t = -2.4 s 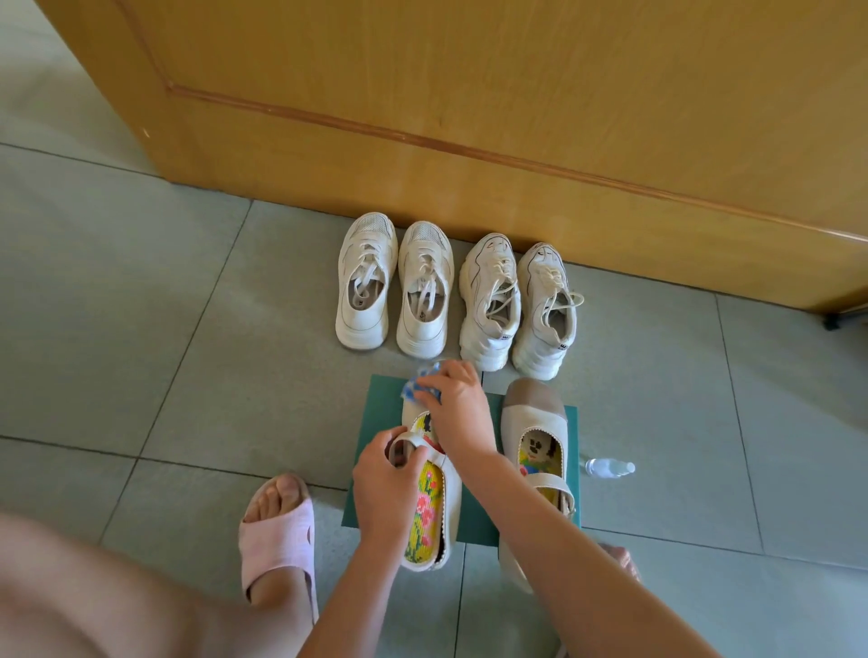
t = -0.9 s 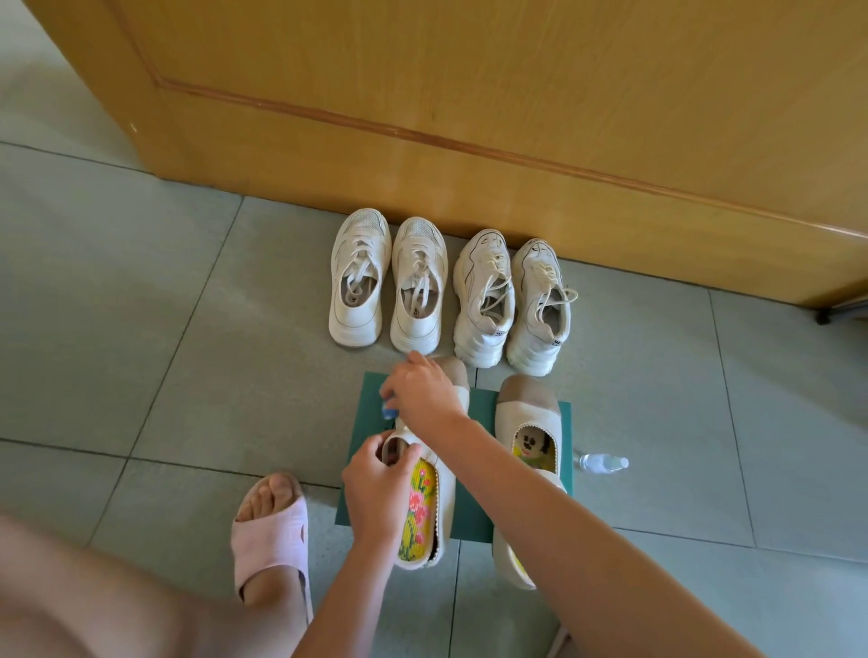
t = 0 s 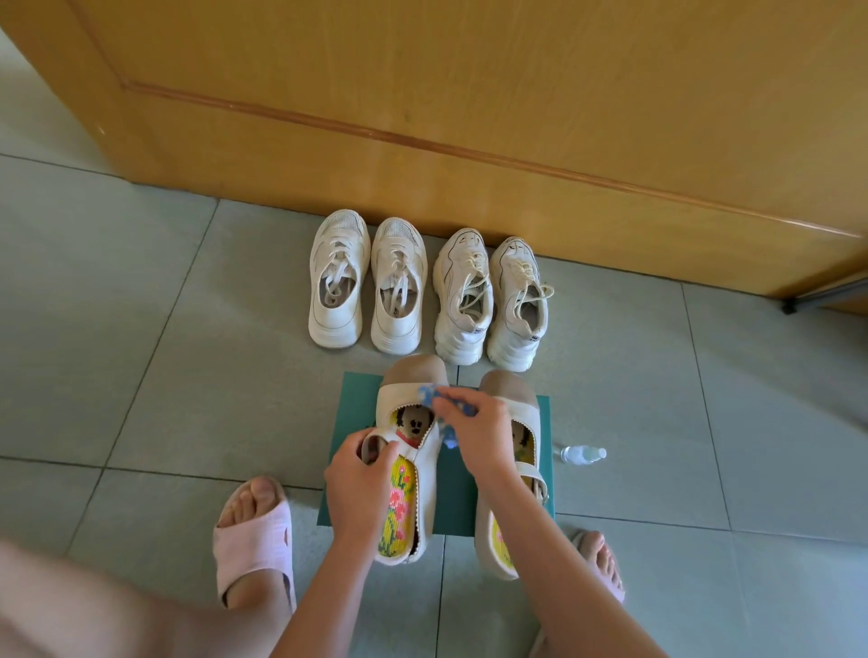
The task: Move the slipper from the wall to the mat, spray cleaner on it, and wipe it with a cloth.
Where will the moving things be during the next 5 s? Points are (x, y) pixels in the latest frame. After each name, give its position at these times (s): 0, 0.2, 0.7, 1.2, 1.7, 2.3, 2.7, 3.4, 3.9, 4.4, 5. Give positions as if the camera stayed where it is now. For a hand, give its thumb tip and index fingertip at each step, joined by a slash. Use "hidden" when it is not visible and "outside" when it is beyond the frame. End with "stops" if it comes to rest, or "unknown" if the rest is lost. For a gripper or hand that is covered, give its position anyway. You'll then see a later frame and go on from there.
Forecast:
blue striped cloth: (442, 408) (454, 352) (444, 370) (434, 441) (441, 349) (381, 370) (378, 408) (449, 398) (447, 428) (423, 474) (439, 377)
left hand: (397, 438)/(390, 437) (392, 438)/(379, 419) (384, 440)/(378, 420) (386, 440)/(378, 422) (389, 439)/(379, 421) (394, 439)/(356, 429) (399, 441)/(357, 432) (396, 443)/(374, 427) (388, 446)/(369, 428) stops
right hand: (439, 399)/(435, 389) (456, 344)/(454, 333) (454, 390)/(445, 374) (440, 460)/(432, 437) (455, 356)/(443, 349) (401, 368)/(389, 360) (391, 401)/(374, 394) (453, 426)/(447, 395) (444, 445)/(447, 418) (422, 479)/(414, 459) (448, 367)/(460, 338)

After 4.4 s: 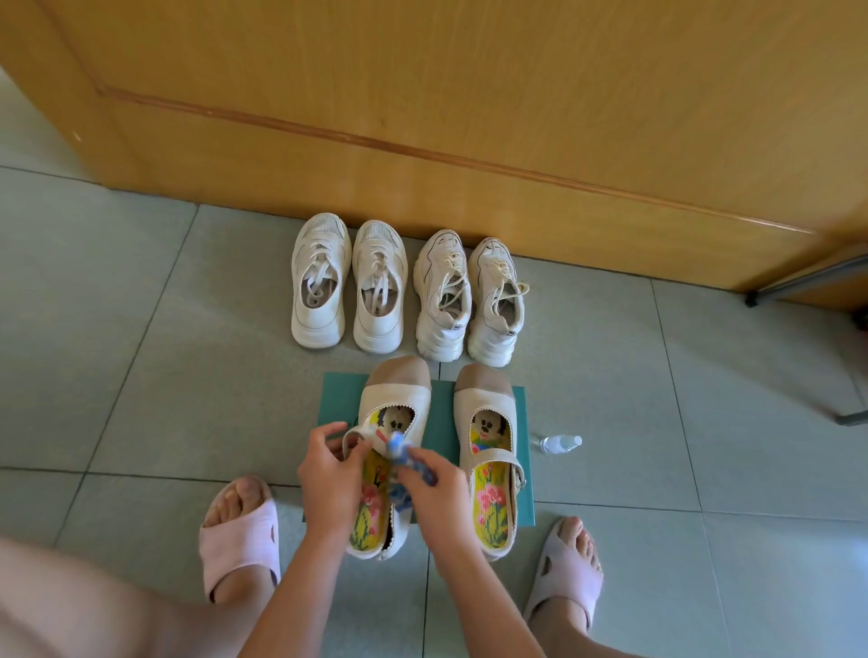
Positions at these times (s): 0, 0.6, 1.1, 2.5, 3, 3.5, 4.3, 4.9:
cream strap slipper with brown toe: (387, 456) (386, 456) (387, 457) (391, 457) (401, 451) (394, 445) (403, 438) (402, 443)
blue striped cloth: (406, 464) (420, 371) (416, 390) (401, 593) (433, 425) (335, 406) (356, 400) (333, 465)
left hand: (368, 440)/(347, 424) (369, 434)/(349, 423) (368, 438)/(351, 425) (369, 436)/(355, 429) (361, 403)/(366, 394) (336, 388)/(338, 386) (369, 391)/(353, 388) (341, 458)/(328, 457)
right hand: (405, 468)/(396, 450) (428, 361)/(439, 333) (409, 405)/(420, 379) (395, 580)/(397, 604) (423, 419)/(443, 404) (385, 393)/(381, 374) (384, 447)/(424, 398) (391, 444)/(425, 403)

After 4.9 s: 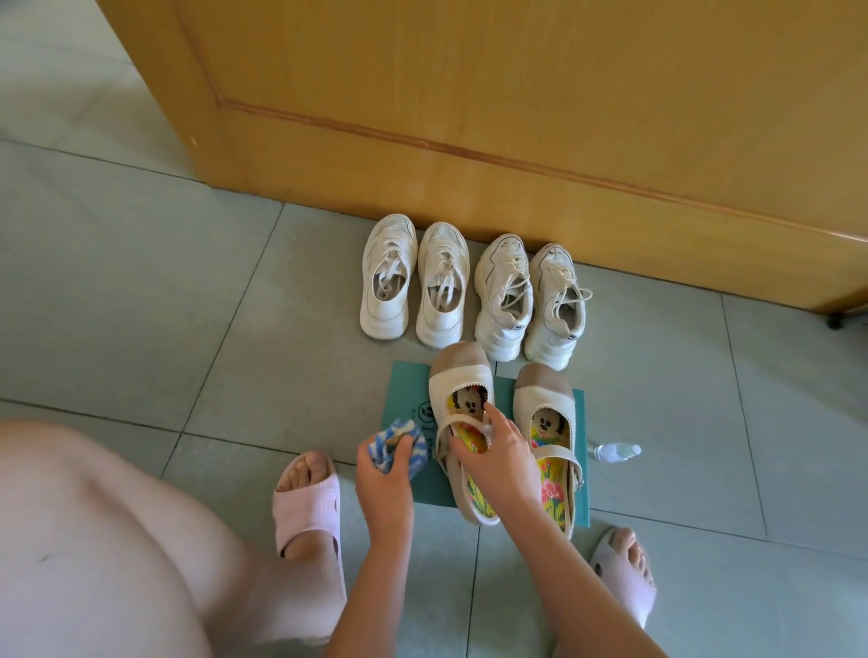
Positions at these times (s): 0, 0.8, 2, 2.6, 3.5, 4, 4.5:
blue striped cloth: (399, 445) (438, 512) (406, 425) (401, 433) stops
left hand: (408, 439)/(395, 436) (447, 503)/(432, 499) (414, 438)/(411, 440) (473, 483)/(461, 486) (472, 488)/(462, 485) (464, 487)/(457, 480) (448, 482)/(442, 478)
right hand: (456, 429)/(488, 395) (462, 434)/(488, 402) (469, 493)/(503, 494) (500, 489)/(506, 492) (486, 485)/(492, 487) (484, 475)/(504, 461) (496, 460)/(499, 449)

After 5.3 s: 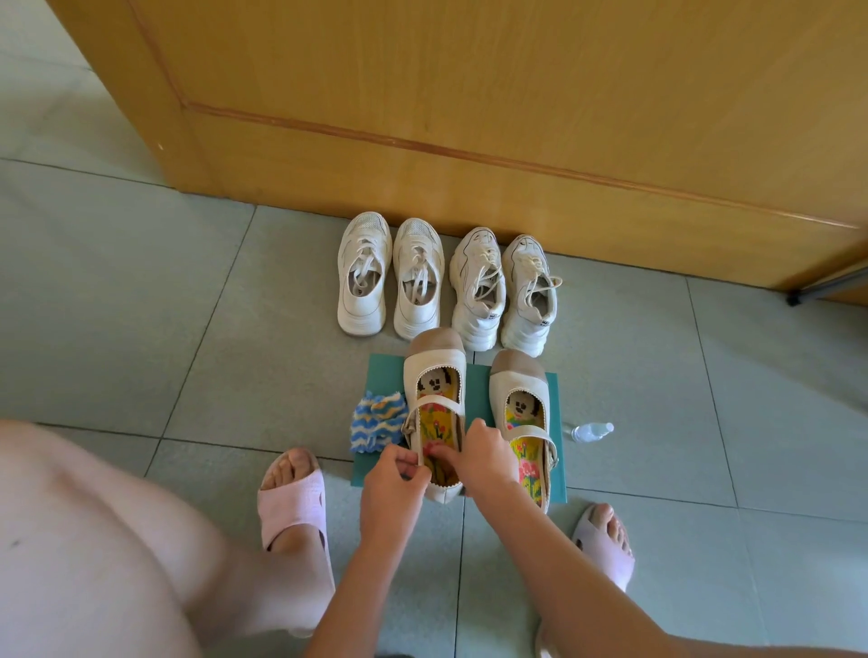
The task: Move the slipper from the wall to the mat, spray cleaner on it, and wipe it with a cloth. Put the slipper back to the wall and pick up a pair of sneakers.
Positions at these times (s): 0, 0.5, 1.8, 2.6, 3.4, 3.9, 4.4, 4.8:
cream strap slipper with brown toe: (437, 414) (437, 410) (437, 410) (437, 410) (438, 406) (434, 398) (501, 346) (588, 277)
cream strap slipper with brown toe: (522, 431) (522, 431) (528, 437) (525, 436) (521, 432) (521, 430) (578, 378) (659, 305)
left hand: (427, 466)/(421, 461) (461, 446)/(455, 446) (514, 489)/(503, 476) (512, 490)/(502, 474) (473, 427)/(413, 381) (469, 432)/(413, 379) (523, 377)/(475, 324) (607, 302)/(567, 261)
right hand: (433, 445)/(469, 438) (537, 423)/(539, 428) (544, 480)/(553, 479) (528, 461)/(565, 458) (490, 424)/(552, 401) (496, 437)/(559, 397) (558, 377)/(608, 351) (639, 305)/(678, 285)

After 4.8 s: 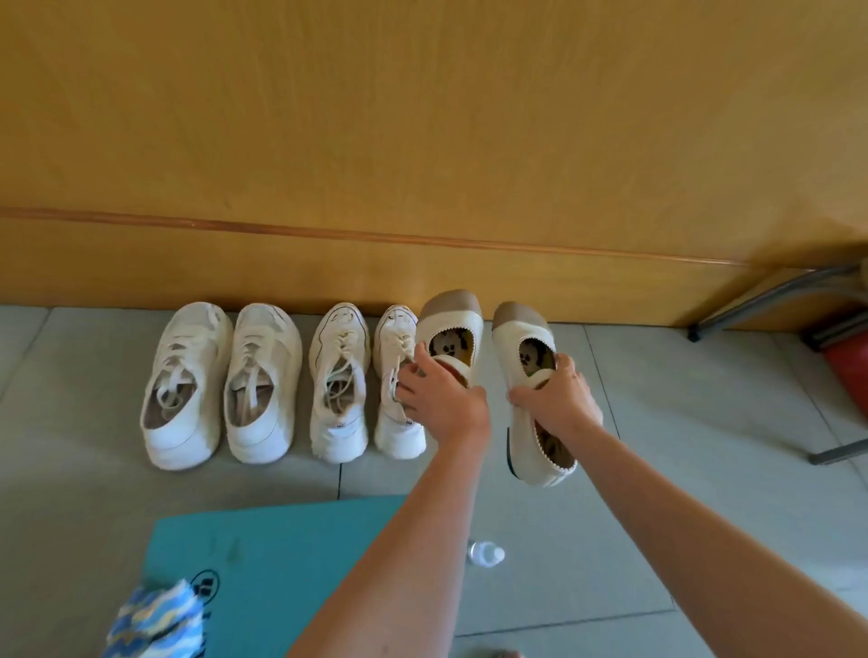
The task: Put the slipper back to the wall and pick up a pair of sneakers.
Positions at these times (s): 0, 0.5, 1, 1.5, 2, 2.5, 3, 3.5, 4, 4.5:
cream strap slipper with brown toe: (446, 364) (469, 366) (462, 368) (467, 366) (461, 373) stops
cream strap slipper with brown toe: (532, 389) (522, 376) (508, 376) stops
white sneaker with dark trim: (339, 383) (339, 383) (339, 383) (339, 383) (344, 381) (340, 379) (338, 350) (249, 551) (248, 622) (246, 637)
white sneaker with dark trim: (396, 381) (396, 381) (396, 381) (396, 381) (401, 380) (401, 380) (415, 373) (378, 534) (370, 604) (369, 616)
left hand: (472, 393)/(418, 347) (490, 380)/(445, 353) (485, 380)/(441, 354) (495, 370)/(455, 345) (361, 359)/(315, 338) (368, 367)/(321, 351) (350, 339)/(312, 307) (276, 547)/(212, 496) (290, 625)/(216, 576) (300, 597)/(220, 565)
right hand: (509, 392)/(553, 359) (506, 378)/(539, 359) (493, 379)/(528, 357) (503, 368)/(539, 351) (379, 356)/(427, 332) (383, 372)/(421, 352) (398, 361)/(431, 342) (354, 535)/(396, 493) (336, 613)/(397, 554) (372, 572)/(425, 542)

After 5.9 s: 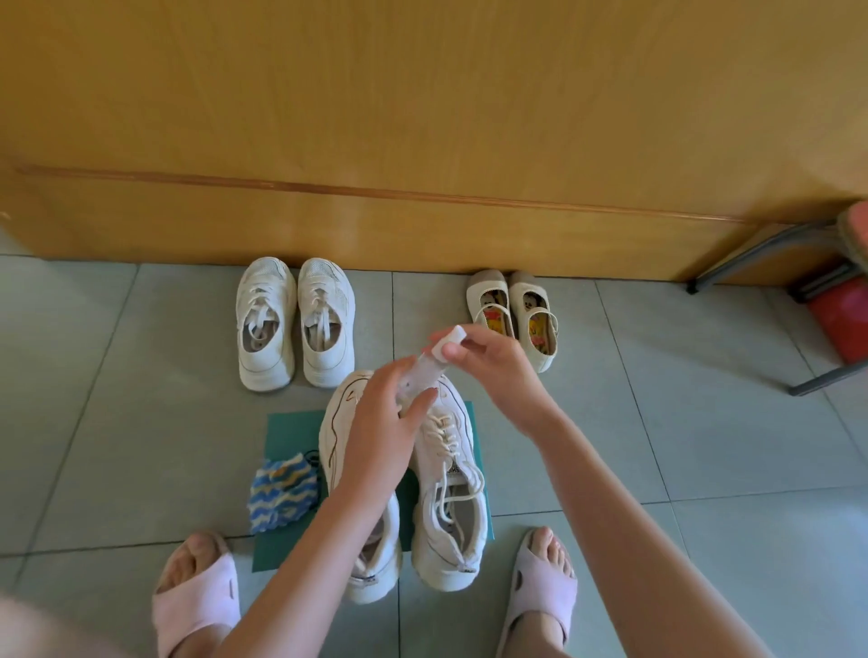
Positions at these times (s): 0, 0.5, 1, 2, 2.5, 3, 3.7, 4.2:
small clear spray bottle: (430, 364) (473, 366) hidden hidden hidden hidden hidden hidden
left hand: (436, 386)/(419, 353) (412, 396)/(410, 394) (323, 396)/(340, 393) (302, 402)/(320, 398) (290, 406)/(308, 398) (276, 424)/(292, 409) (258, 436)/(271, 416) (293, 461)/(274, 449)
right hand: (443, 347)/(434, 343) (469, 341)/(450, 347) (430, 349)/(448, 389) (425, 352)/(444, 378) (399, 340)/(428, 362) (363, 348)/(387, 370) (354, 357)/(371, 377) (399, 327)/(412, 354)

